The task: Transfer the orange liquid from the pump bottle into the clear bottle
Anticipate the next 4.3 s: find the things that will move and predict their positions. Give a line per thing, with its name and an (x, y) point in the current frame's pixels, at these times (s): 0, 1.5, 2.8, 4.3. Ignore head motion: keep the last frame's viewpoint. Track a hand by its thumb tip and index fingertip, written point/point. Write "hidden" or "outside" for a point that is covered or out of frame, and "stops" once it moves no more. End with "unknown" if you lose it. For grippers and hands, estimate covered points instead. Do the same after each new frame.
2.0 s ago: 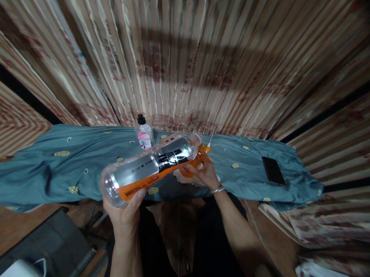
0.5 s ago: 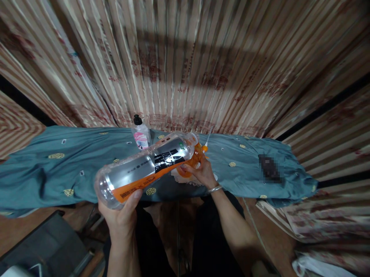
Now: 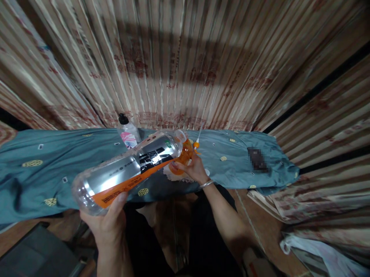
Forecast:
clear bottle with silver and orange label: (131, 170) (132, 169) (137, 166) (144, 156)
left hand: (129, 188)/(92, 168) (129, 189)/(88, 170) (129, 186)/(110, 171) (145, 180)/(144, 168)

